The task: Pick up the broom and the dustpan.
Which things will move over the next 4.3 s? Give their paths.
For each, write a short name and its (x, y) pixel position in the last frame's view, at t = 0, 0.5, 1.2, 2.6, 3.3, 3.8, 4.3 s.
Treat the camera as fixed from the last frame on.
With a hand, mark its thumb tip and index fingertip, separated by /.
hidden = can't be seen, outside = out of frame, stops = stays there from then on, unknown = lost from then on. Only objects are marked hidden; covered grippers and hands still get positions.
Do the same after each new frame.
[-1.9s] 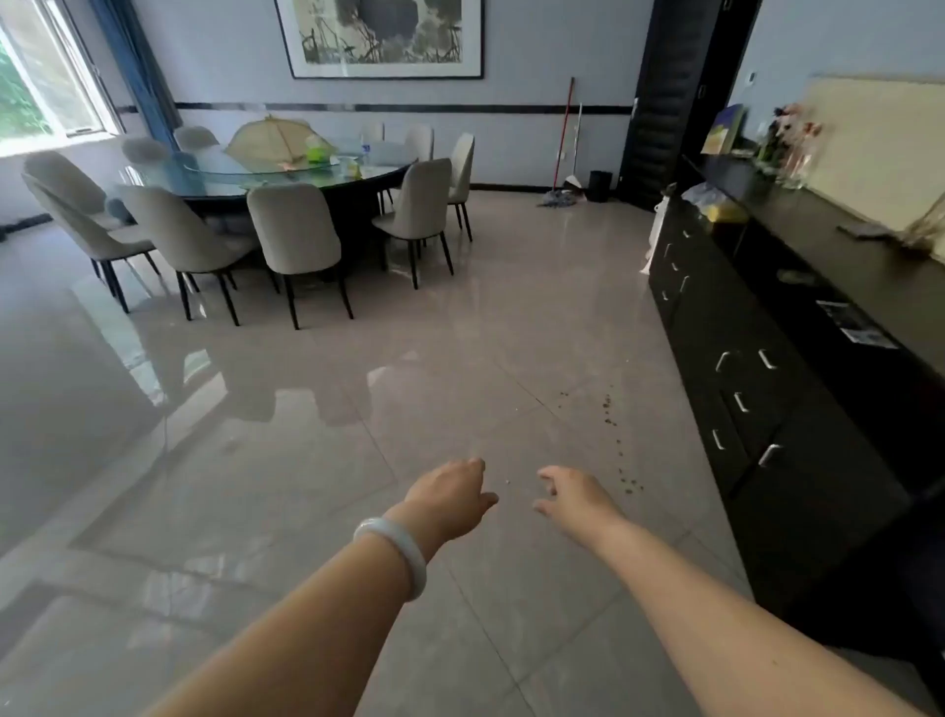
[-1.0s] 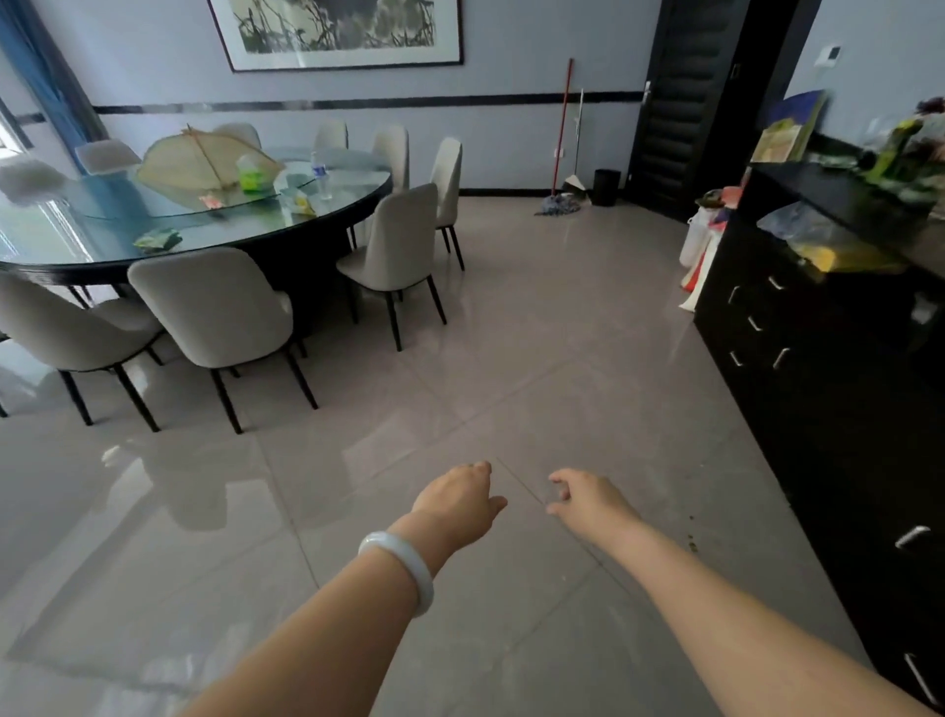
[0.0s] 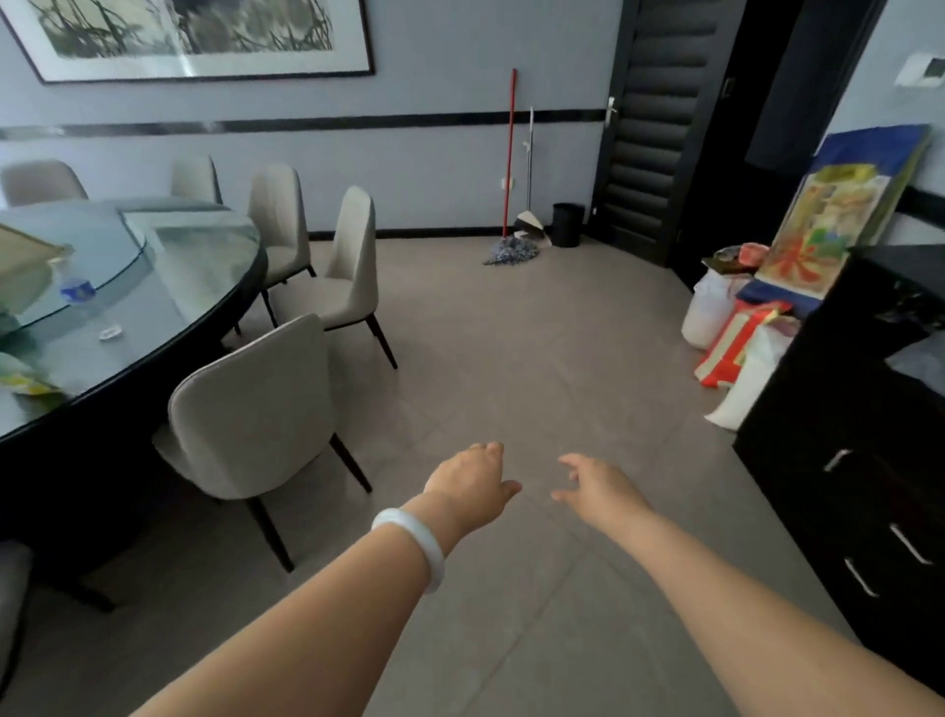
left hand: (517, 483)/(496, 454) (503, 278)/(492, 272) (524, 184)/(516, 182) (528, 130)/(524, 128) (528, 125)/(526, 119) (527, 129)/(528, 120) (525, 140)/(531, 131)
right hand: (551, 495)/(562, 460) (522, 294)/(530, 283) (538, 192)/(542, 189) (537, 133)/(540, 133) (535, 125)/(539, 124) (530, 121)/(536, 118) (528, 124)/(530, 123)

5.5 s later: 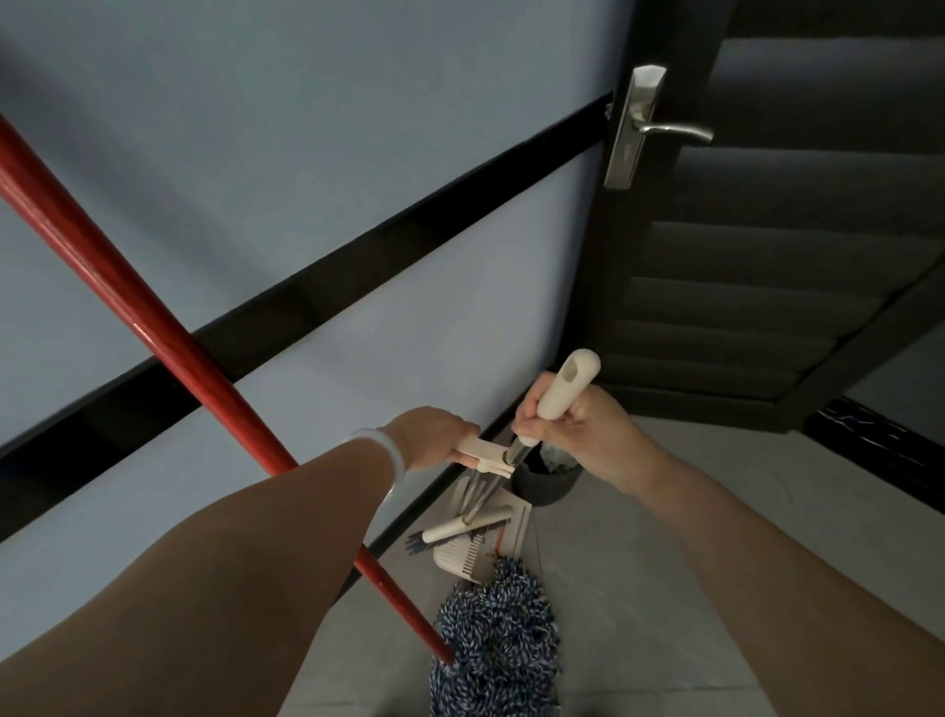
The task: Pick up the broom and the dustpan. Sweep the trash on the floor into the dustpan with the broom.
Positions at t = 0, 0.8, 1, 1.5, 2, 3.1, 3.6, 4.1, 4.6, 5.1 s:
cream broom with metal shaft and dark bristles: (505, 466) (687, 501) (743, 564) outside outside outside outside outside outside outside
cream long-handled dustpan: (481, 538) (533, 573) (579, 629) outside outside outside outside outside outside outside
left hand: (476, 458)/(475, 446) (534, 490)/(527, 465) (590, 526)/(581, 500) outside outside outside outside outside outside outside
right hand: (516, 431)/(525, 424) (767, 482)/(796, 475) (872, 609)/(914, 617) outside outside outside outside outside outside outside

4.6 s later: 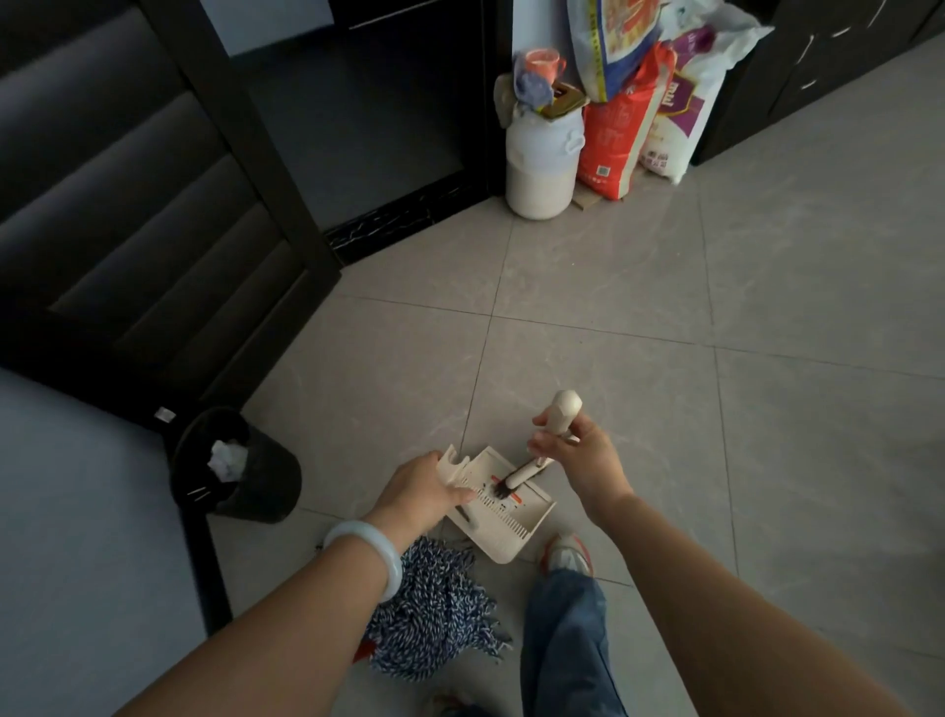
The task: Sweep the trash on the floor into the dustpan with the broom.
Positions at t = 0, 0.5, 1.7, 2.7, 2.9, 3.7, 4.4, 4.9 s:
cream broom with metal shaft and dark bristles: (545, 449) (584, 366) (645, 295) (619, 352) (618, 376) (589, 413) (596, 401) (651, 349)
cream long-handled dustpan: (495, 504) (525, 427) (583, 337) (574, 348) (574, 353) (570, 376) (575, 378) (595, 340)
left hand: (473, 487)/(454, 471) (501, 389)/(481, 384) (546, 325)/(528, 325) (531, 335)/(513, 335) (529, 338)/(514, 338) (531, 350)/(513, 348) (533, 352)/(516, 350) (557, 319)/(542, 317)
right hand: (533, 438)/(537, 423) (588, 339)/(597, 340) (677, 300)/(660, 306) (665, 417)/(622, 391) (657, 443)/(618, 422) (625, 468)/(636, 442) (650, 460)/(638, 429) (702, 405)/(688, 383)

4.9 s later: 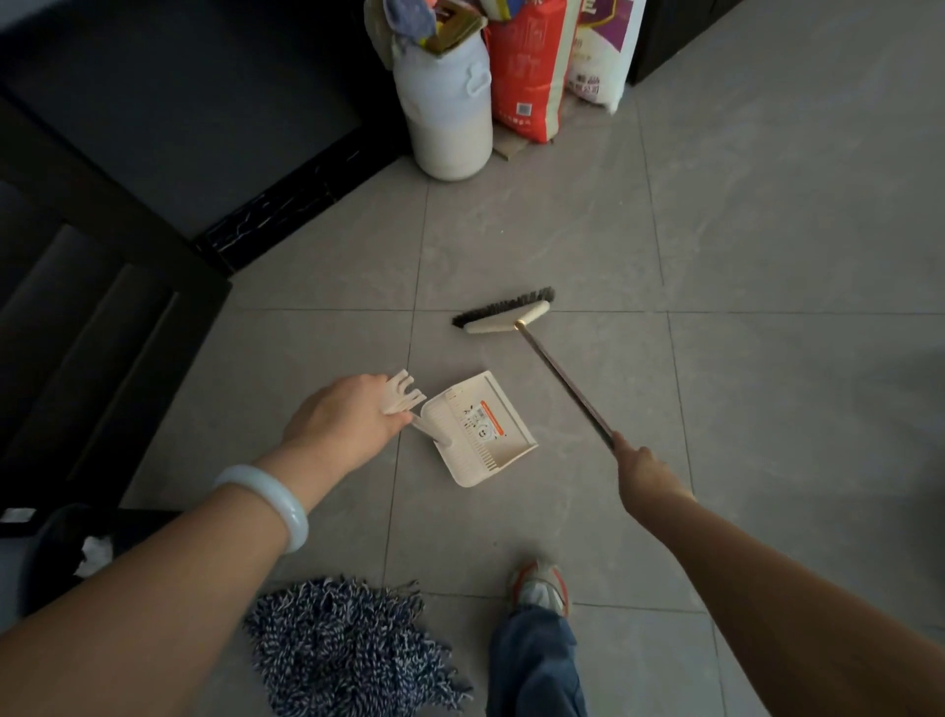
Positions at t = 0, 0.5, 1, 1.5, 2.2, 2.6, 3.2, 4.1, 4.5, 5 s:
cream broom with metal shaft and dark bristles: (570, 389) (568, 429) (563, 414) (541, 379) (529, 379) (508, 386) (533, 346) (496, 288) (525, 259) (576, 122)
cream long-handled dustpan: (472, 429) (491, 408) (464, 365) (444, 361) (432, 346) (430, 347) (428, 305) (425, 284) (458, 255) (468, 138)
left hand: (413, 409)/(394, 404) (393, 383)/(367, 380) (366, 364)/(344, 364) (373, 347)/(355, 345) (367, 308)/(350, 302) (364, 309)/(347, 303) (343, 258)/(325, 253) (342, 247)/(326, 243) (382, 212)/(363, 210) (399, 112)/(381, 115)
right hand: (636, 466)/(619, 429) (624, 499)/(608, 476) (578, 469)/(586, 457) (563, 453)/(565, 428) (559, 450)/(566, 427) (518, 444)/(525, 433) (530, 391)/(536, 396) (512, 334)/(517, 342) (540, 295)/(545, 306) (599, 159)/(595, 168)

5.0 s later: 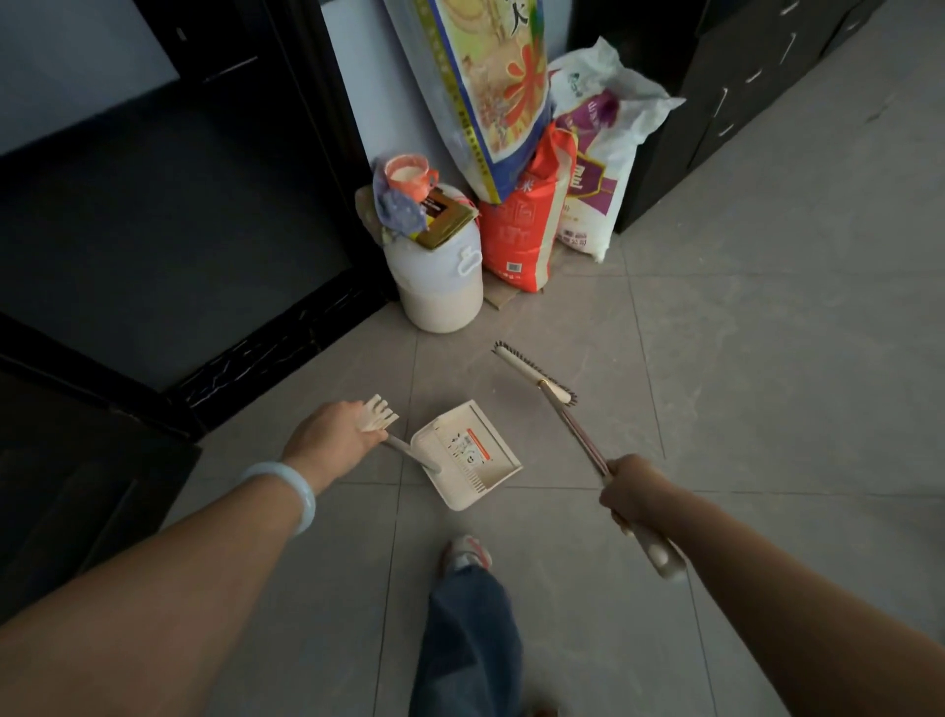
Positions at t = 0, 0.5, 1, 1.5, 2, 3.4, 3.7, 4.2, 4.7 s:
cream broom with metal shaft and dark bristles: (582, 439) (505, 330) (535, 324) (521, 363) (495, 373) (537, 385) (534, 383) (539, 391) (554, 381)
cream long-handled dustpan: (462, 455) (433, 356) (429, 341) (435, 340) (435, 344) (482, 347) stops
left hand: (385, 433)/(365, 431) (367, 319)/(351, 317) (366, 311)/(349, 310) (364, 312)/(346, 310) (367, 315)/(353, 314) (407, 321)/(396, 318) stops
right hand: (612, 499)/(606, 495) (531, 368)/(532, 366) (584, 356)/(574, 352) (563, 403)/(555, 397) (527, 421)/(521, 417) (538, 420)/(532, 428) (522, 442)/(541, 394) (532, 449)/(526, 420) (565, 432)/(555, 413)

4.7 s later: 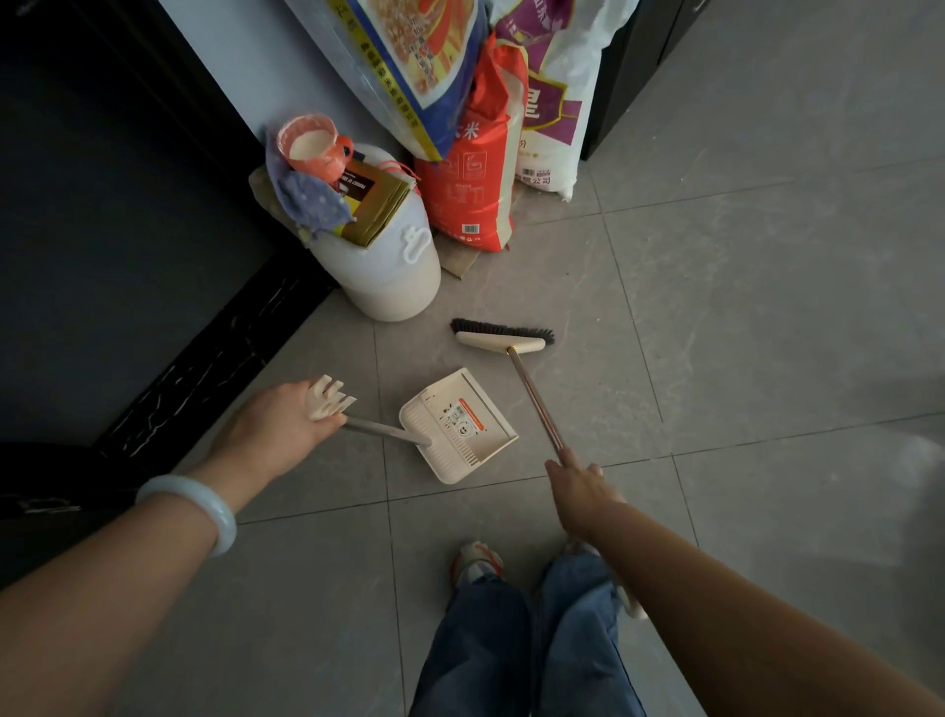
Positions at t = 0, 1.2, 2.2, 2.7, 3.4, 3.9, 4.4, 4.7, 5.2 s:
cream broom with metal shaft and dark bristles: (548, 424) (630, 427) (610, 497) (605, 498) (648, 414) (724, 294) (685, 323) (691, 298) (725, 264)
cream long-handled dustpan: (453, 426) (478, 422) (510, 442) (514, 446) (574, 359) (601, 301) (605, 292) (597, 274) (595, 240)
left hand: (345, 412)/(327, 404) (372, 408)/(361, 400) (410, 410)/(408, 383) (415, 412)/(413, 386) (505, 307)/(485, 290) (533, 246)/(505, 235) (527, 233)/(499, 229) (522, 224)/(499, 221) (525, 203)/(505, 199)
right hand: (571, 495)/(554, 464) (673, 498)/(655, 478) (634, 555)/(620, 547) (601, 550)/(598, 553) (663, 467)/(653, 461) (748, 334)/(728, 332) (738, 367)/(713, 340) (712, 332)/(689, 322) (749, 306)/(729, 298)

